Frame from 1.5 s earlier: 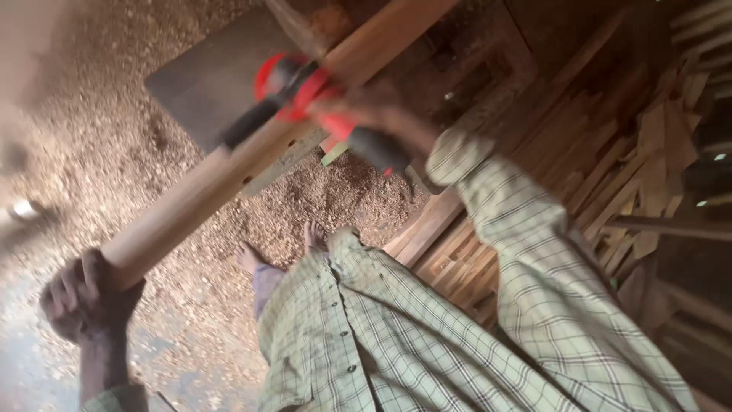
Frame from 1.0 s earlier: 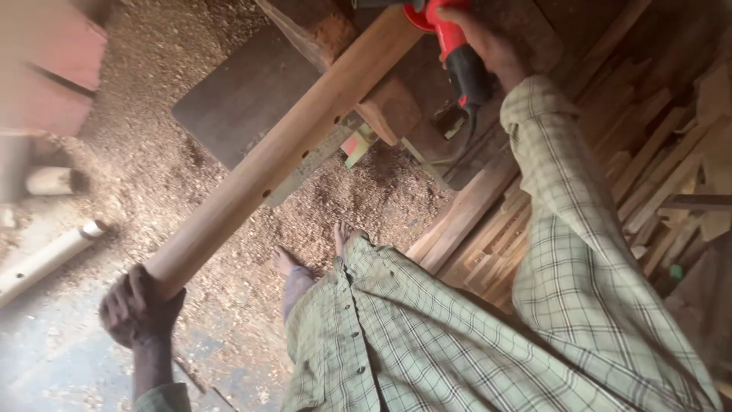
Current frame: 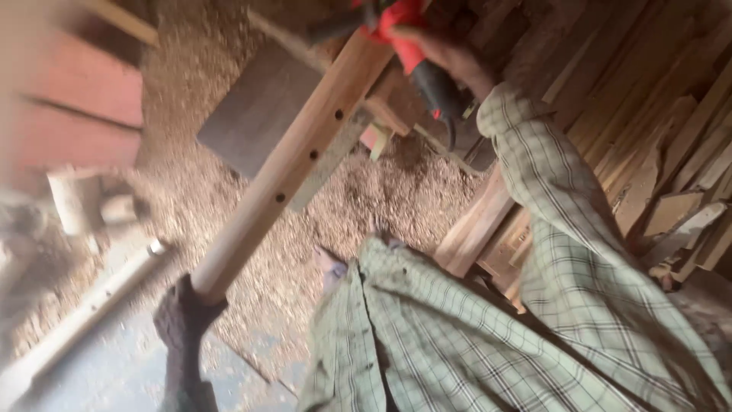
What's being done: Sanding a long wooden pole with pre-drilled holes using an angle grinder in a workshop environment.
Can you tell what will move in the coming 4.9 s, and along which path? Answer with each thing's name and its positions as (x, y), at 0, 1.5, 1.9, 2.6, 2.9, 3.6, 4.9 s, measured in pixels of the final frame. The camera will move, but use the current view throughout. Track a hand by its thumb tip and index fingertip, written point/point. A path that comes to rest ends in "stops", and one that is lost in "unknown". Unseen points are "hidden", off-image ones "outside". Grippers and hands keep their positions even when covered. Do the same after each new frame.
red and black angle grinder: (407, 37) (407, 76) (434, 59) (402, 76) (333, 215) (308, 297) (351, 241)
long wooden pole with drilled holes: (352, 71) (362, 84) (366, 69) (348, 88) (350, 97) (320, 170) (320, 170)
left hand: (224, 301)/(191, 275) (238, 294)/(212, 261) (240, 297)/(221, 265) (242, 299)/(220, 268) (247, 308)/(221, 278) (376, 316)/(371, 309) (411, 292)/(379, 274)
right hand: (398, 30)/(402, 36) (400, 74)/(401, 61) (426, 59)/(421, 59) (398, 79)/(401, 91) (332, 233)/(331, 221) (312, 313)/(315, 295) (352, 254)/(361, 253)

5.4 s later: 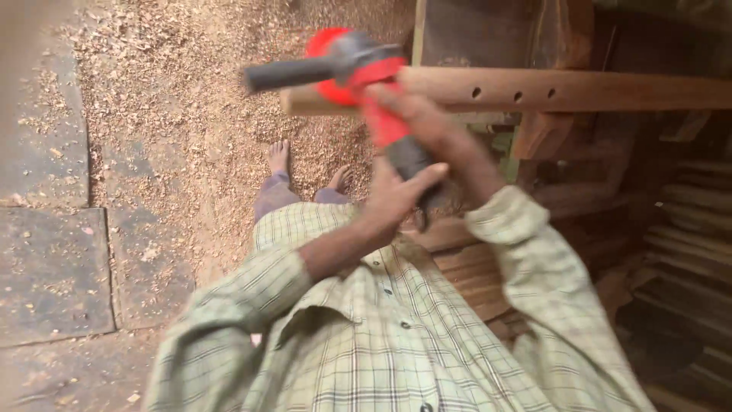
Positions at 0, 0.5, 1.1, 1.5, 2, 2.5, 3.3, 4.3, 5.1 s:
red and black angle grinder: (380, 97) (382, 90) (422, 93) (327, 144) (460, 143) (324, 106) (446, 106) (422, 119) (278, 151)
long wooden pole with drilled holes: (568, 92) (568, 92) (568, 92) (568, 92) (568, 92) (568, 92) (555, 72) (557, 84) (529, 86)
left hand: (439, 169)/(415, 156) (451, 145)/(415, 144) (475, 160)/(444, 148) (393, 211)/(384, 197) (448, 221)/(426, 184) (374, 186)/(361, 165) (266, 92)/(272, 55) (288, 103)/(254, 60) (212, 181)/(179, 162)
right hand: (382, 92)/(373, 116) (379, 70)/(375, 96) (423, 79)/(410, 107) (318, 156)/(318, 143) (464, 150)/(441, 157) (308, 126)/(326, 102) (440, 106)/(432, 107) (415, 126)/(411, 109) (271, 179)/(285, 146)

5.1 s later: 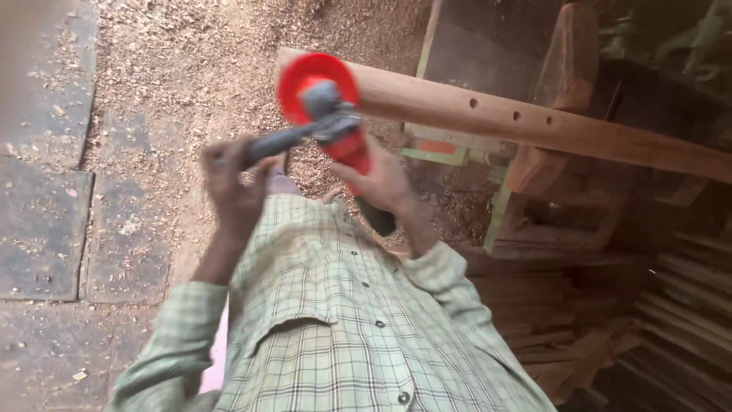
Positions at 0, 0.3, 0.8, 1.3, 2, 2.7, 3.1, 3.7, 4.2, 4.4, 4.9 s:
red and black angle grinder: (345, 143) (380, 170) (329, 133) (450, 172) (456, 165) (405, 112) (569, 156) (472, 133) (552, 156) (488, 140) (427, 114)
long wooden pole with drilled holes: (563, 130) (563, 130) (563, 130) (563, 130) (563, 130) (563, 130) (601, 130) (573, 125) (587, 123) (552, 88) (552, 88)
left hand: (277, 161)/(251, 136) (323, 181)/(308, 155) (259, 136)/(231, 112) (415, 154)/(405, 128) (421, 153)/(418, 123) (335, 173)/(323, 159) (339, 101)/(345, 57) (320, 86)/(336, 46) (352, 109)/(337, 52) (425, 203)/(405, 145) (436, 197)/(437, 163)
right hand: (335, 168)/(347, 140) (367, 189)/(379, 164) (322, 135)/(326, 119) (459, 173)/(445, 173) (450, 172)/(440, 170) (399, 111)/(396, 104) (597, 152)/(556, 154) (484, 135)/(456, 143) (573, 150)/(547, 145) (504, 136)/(480, 136) (426, 115)/(410, 126)

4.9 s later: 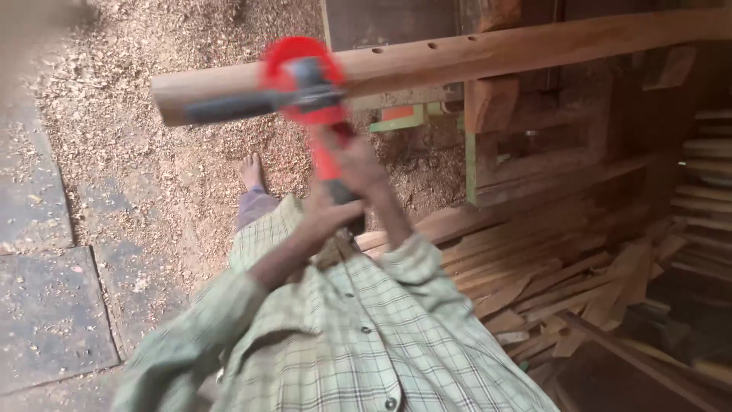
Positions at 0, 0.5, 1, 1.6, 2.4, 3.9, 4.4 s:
red and black angle grinder: (324, 128) (425, 101) (285, 141) (303, 113) (502, 51) (468, 78) (500, 71)
left hand: (361, 205)/(353, 170) (445, 175)/(403, 151) (327, 203)/(319, 178) (339, 187)/(334, 173) (495, 131)/(482, 115) (507, 157)/(494, 152) (522, 149)/(495, 126)
right hand: (320, 131)/(320, 141) (435, 96)/(428, 98) (275, 167)/(287, 142) (296, 128)/(297, 123) (517, 49)/(489, 57) (477, 78)/(465, 65) (514, 67)/(492, 82)

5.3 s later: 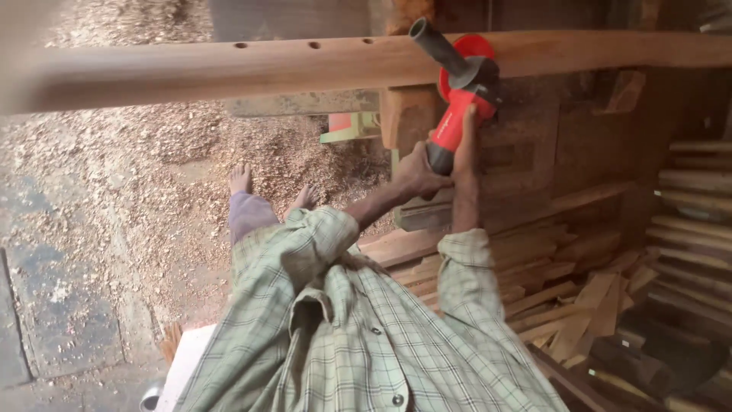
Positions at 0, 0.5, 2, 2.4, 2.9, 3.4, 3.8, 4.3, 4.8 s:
red and black angle grinder: (462, 109) (134, 152) (411, 127) (150, 117) (295, 111) (501, 90) (393, 98) (613, 96) (589, 112)
long wooden pole with drilled holes: (403, 61) (403, 61) (403, 61) (403, 61) (403, 61) (403, 61) (403, 61) (403, 61) (446, 76)
left hand: (451, 182)/(427, 147) (241, 201)/(225, 186) (400, 193)/(377, 157) (227, 189)/(218, 175) (321, 182)/(306, 161) (488, 165)/(465, 128) (414, 180)/(406, 170) (260, 101)/(259, 85) (138, 31)/(119, 38)
right hand: (477, 110)/(445, 122) (125, 188)/(159, 162) (424, 127)/(399, 129) (130, 142)/(151, 117) (295, 130)/(315, 150) (519, 99)/(488, 101) (387, 121)/(391, 98) (620, 78)/(591, 95) (590, 108)/(569, 118)

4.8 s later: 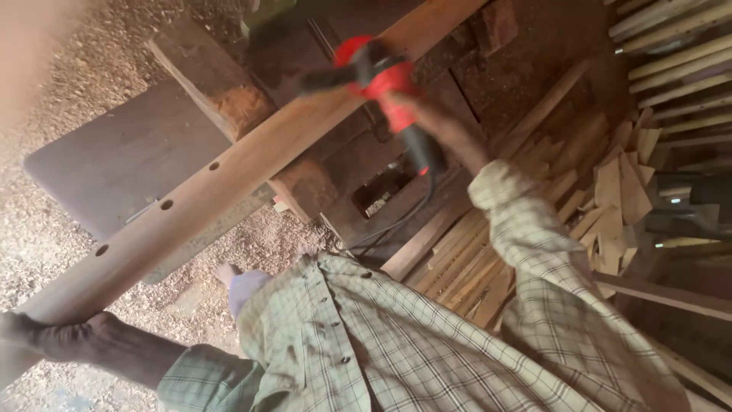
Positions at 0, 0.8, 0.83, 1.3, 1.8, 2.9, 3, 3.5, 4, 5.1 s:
red and black angle grinder: (393, 94) (416, 85) (430, 74) (359, 126) (448, 63) (390, 85) (373, 107) (479, 28) (307, 138) (420, 103)
long wooden pole with drilled holes: (269, 149) (267, 142) (269, 142) (260, 130) (264, 141) (283, 125) (273, 131) (277, 129) (296, 102) (331, 118)
left hand: (5, 324)/(7, 325) (15, 320)/(5, 311) (18, 319)/(6, 313) (5, 310)/outside (21, 304)/(13, 295) (48, 296)/(39, 260) (44, 300)/(38, 259) (39, 301)/(43, 259) outside (35, 347)/(25, 320)
right hand: (387, 95)/(388, 104) (404, 82)/(399, 79) (416, 73)/(411, 73) (349, 140)/(346, 129) (441, 56)/(434, 67) (379, 85)/(382, 88) (368, 116)/(370, 120) (357, 31)/(356, 30) (298, 158)/(303, 153) (417, 97)/(401, 76)

